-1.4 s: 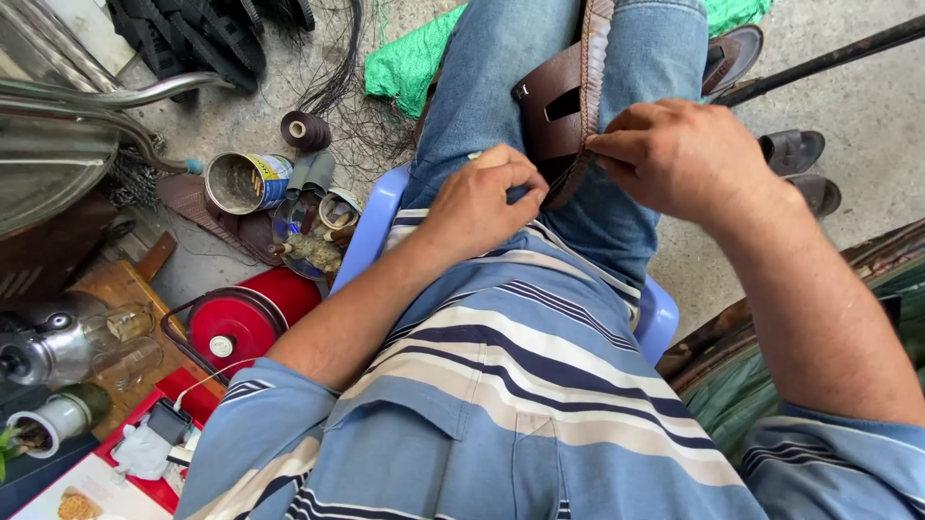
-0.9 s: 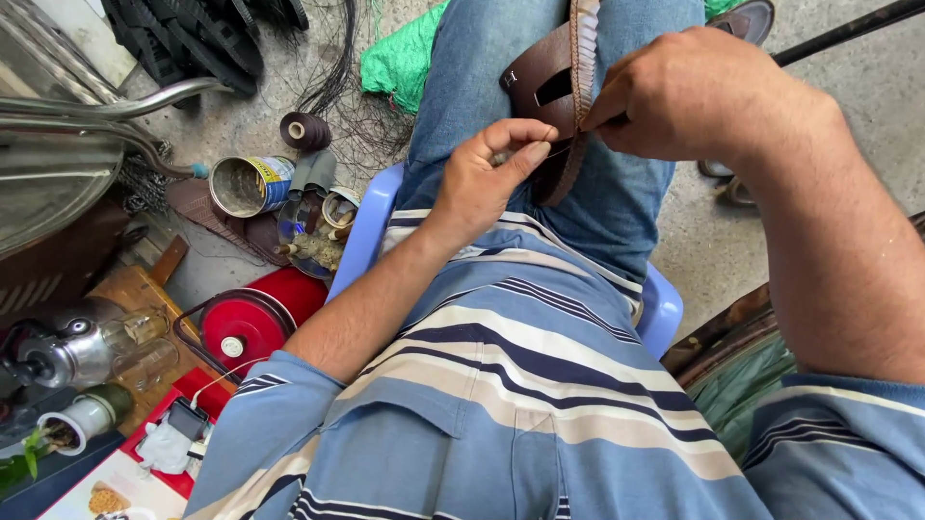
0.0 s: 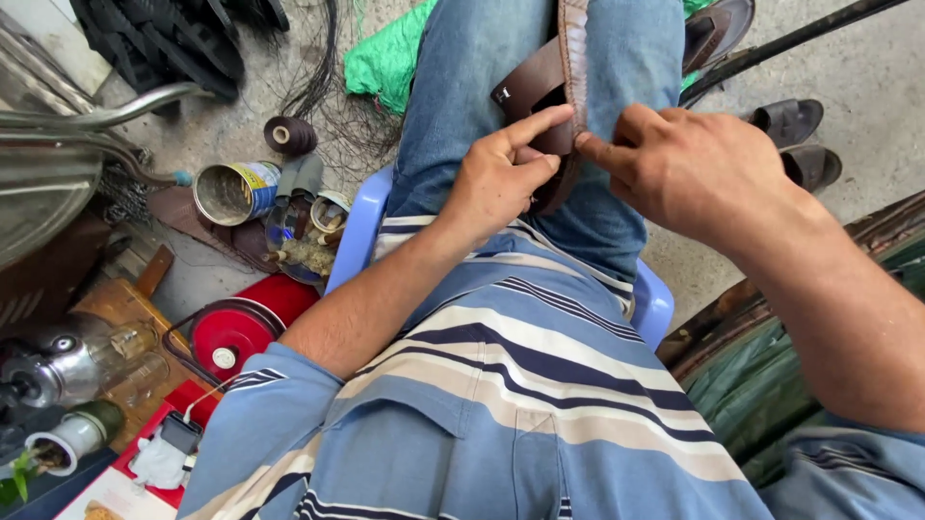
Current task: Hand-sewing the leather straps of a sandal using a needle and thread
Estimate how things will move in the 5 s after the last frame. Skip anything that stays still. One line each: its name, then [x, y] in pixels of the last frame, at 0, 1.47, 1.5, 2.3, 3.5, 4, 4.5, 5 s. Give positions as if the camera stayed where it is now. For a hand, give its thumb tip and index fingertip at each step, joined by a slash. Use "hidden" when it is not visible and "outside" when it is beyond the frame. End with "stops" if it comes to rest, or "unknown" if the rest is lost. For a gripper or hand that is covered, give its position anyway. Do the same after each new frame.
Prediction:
brown leather sandal: [552, 92] [555, 70] [555, 71] [556, 68] [557, 69] [557, 70] [555, 82] [556, 87]
brass-handled sewing awl: hidden [638, 151] [637, 150] [640, 156] [635, 141] [646, 146] [610, 163] [590, 173]
left hand: [551, 160]/[568, 107] [571, 152]/[567, 111] [572, 150]/[568, 112] [556, 151]/[562, 113] [569, 155]/[579, 126] [577, 137]/[584, 124] [537, 195]/[526, 158] [533, 209]/[536, 167]
right hand: [612, 182]/[582, 136] [599, 145]/[601, 138] [600, 145]/[601, 138] [600, 150]/[607, 129] [604, 142]/[602, 154] [606, 147]/[612, 165] [564, 164]/[561, 158] [568, 176]/[558, 165]

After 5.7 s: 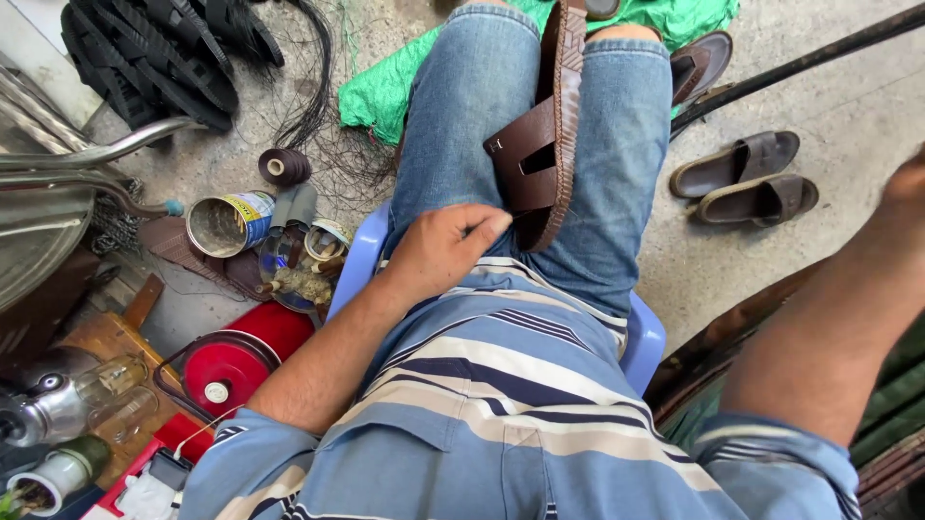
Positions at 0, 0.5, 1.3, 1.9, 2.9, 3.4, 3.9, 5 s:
brown leather sandal: [545, 142] [545, 142] [537, 148] [547, 150] [561, 117] [551, 148] [548, 141] [543, 146]
brass-handled sewing awl: [597, 206] [610, 193] [611, 209] [602, 215] hidden hidden hidden [585, 185]
left hand: [502, 221]/[509, 216] [516, 265]/[526, 270] [521, 228]/[522, 209] [444, 194]/[444, 180] [567, 178]/[572, 188] [516, 233]/[517, 219] [540, 248]/[552, 236] [537, 224]/[508, 213]
right hand: [771, 98]/[826, 80] [573, 191]/[581, 182] [561, 205]/[564, 199] [615, 232]/[586, 201] [587, 217]/[581, 211] [582, 195]/[543, 195] [580, 185]/[570, 182] [576, 192]/[557, 198]

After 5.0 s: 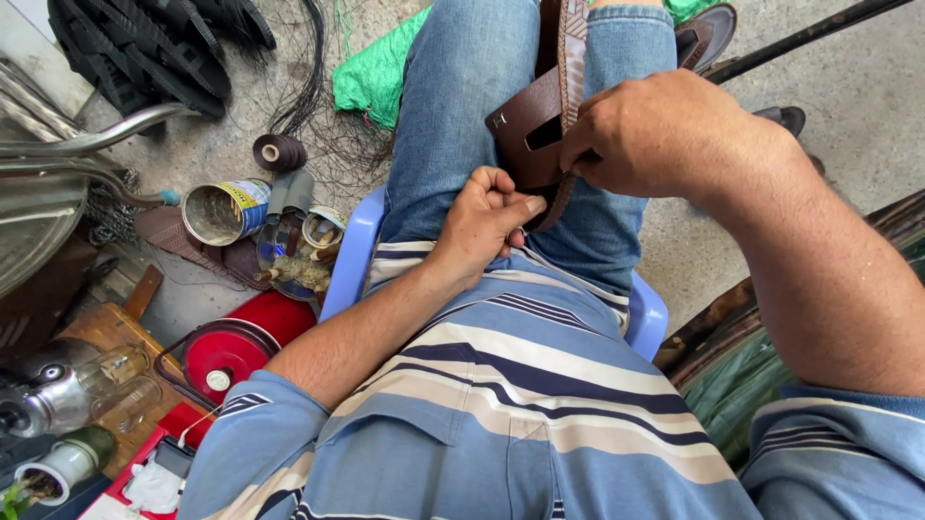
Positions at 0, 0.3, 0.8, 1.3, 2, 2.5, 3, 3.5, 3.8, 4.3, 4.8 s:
brown leather sandal: [546, 118] [543, 122] [554, 98] [552, 108] [552, 111] stops
brass-handled sewing awl: [590, 156] [601, 154] [621, 150] [644, 146] [644, 169] [596, 195] [902, 132] [629, 162] [634, 175] [637, 197] [631, 191]
dark sewing thread: hidden [598, 146] hidden hidden [612, 171] hidden hidden hidden hidden hidden hidden
left hand: [540, 200]/[509, 189] [525, 205]/[507, 197] [580, 177]/[584, 166] [545, 152]/[547, 146] [517, 158]/[533, 134] [559, 211]/[566, 200] [524, 214]/[527, 179] [515, 372]/[524, 389] [533, 210]/[525, 201] [498, 209]/[513, 205] [519, 220]/[518, 199]
right hand: [580, 163]/[560, 171] [687, 145]/[633, 121] [667, 173]/[609, 148] [596, 138]/[591, 126] [601, 177]/[600, 177] [582, 210]/[579, 192] [903, 108]/[914, 69] [585, 158]/[584, 147] [588, 174]/[586, 166] [590, 193]/[590, 185] [638, 213]/[609, 174]

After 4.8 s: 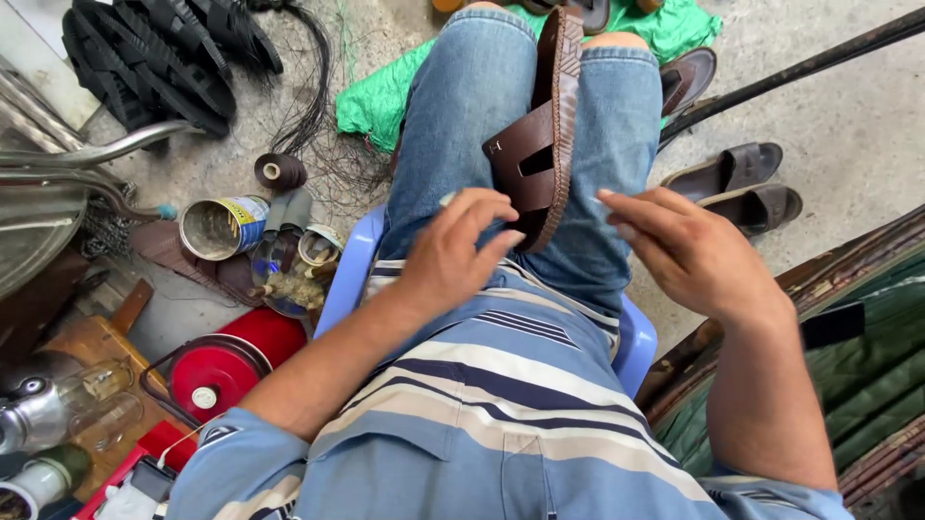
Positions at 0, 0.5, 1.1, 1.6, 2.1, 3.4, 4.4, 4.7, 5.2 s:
brass-handled sewing awl: [619, 212] [595, 203] hidden hidden [585, 183] hidden [587, 220] [599, 212] [621, 197]
left hand: [513, 237]/[512, 217] [537, 219]/[545, 212] [558, 222]/[556, 217] [552, 223]/[551, 214] [490, 246]/[496, 248] [532, 209]/[516, 163] [552, 228]/[558, 224] [539, 232]/[547, 225] [512, 257]/[521, 266]
right hand: [625, 233]/[598, 196] [608, 210]/[572, 187] [597, 214]/[573, 197] [577, 198]/[582, 187] [580, 192]/[580, 175] [597, 203]/[577, 176] [578, 229]/[586, 216] [800, 160]/[778, 141] [585, 199]/[587, 188]

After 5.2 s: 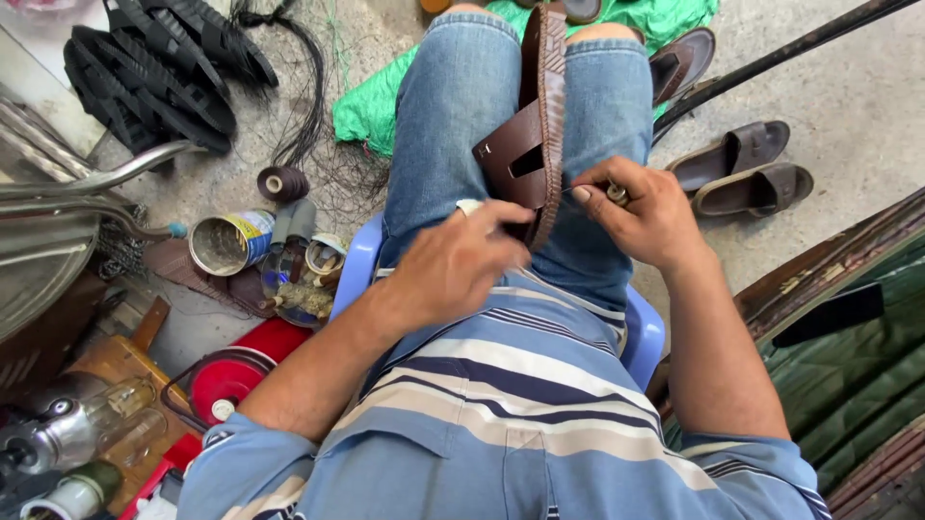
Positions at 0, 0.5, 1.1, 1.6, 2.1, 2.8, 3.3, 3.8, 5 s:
brown leather sandal: [530, 142] [528, 149] [529, 146] [538, 131] [544, 124] [526, 139] [515, 138] [512, 143] [538, 131]
brass-handled sewing awl: [616, 192] [614, 196] [603, 178] [572, 191] [568, 183] [562, 172] [552, 153] hidden [601, 192]
dark sewing thread: hidden hidden [570, 191] hidden hidden [503, 220] hidden hidden hidden
left hand: [506, 261]/[517, 269] [516, 231]/[517, 232] [332, 199]/[315, 192] [530, 180]/[529, 177] [548, 174]/[537, 187] [478, 251]/[485, 244] [496, 219]/[475, 206] [523, 208]/[496, 198] [543, 196]/[546, 189]
right hand: [579, 196]/[581, 185] [568, 196]/[566, 188] [621, 203]/[595, 167] [599, 200]/[557, 183] [579, 206]/[570, 198] [559, 172]/[545, 181] [556, 155]/[545, 165] [532, 152]/[567, 154] [557, 205]/[578, 213]

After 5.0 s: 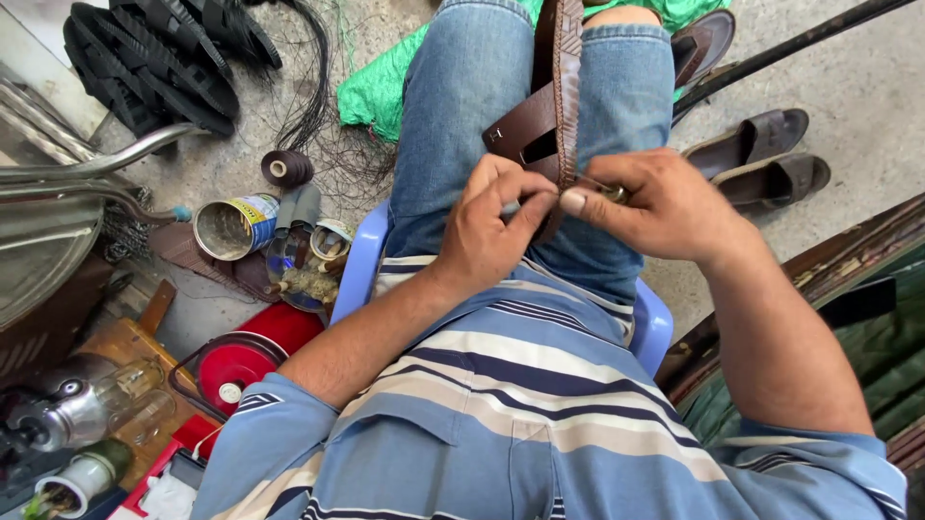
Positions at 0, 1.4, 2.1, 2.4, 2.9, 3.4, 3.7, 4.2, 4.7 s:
brass-handled sewing awl: [608, 191] [628, 195] [634, 267] [630, 210] [595, 191] [589, 191] hidden hidden hidden
left hand: [549, 194]/[553, 186] [531, 227]/[534, 224] [390, 221]/[414, 231] [507, 218]/[494, 173] [561, 210]/[549, 161] [553, 225]/[554, 138] [567, 224]/[558, 148] [566, 216]/[570, 149] [537, 226]/[530, 166]
right hand: [563, 203]/[585, 211] [580, 190]/[580, 183] [600, 287]/[593, 258] [633, 226]/[607, 187] [611, 207]/[579, 183] [615, 206]/[578, 179] [604, 209]/[587, 183] [603, 195]/[595, 190] [572, 192]/[585, 171]

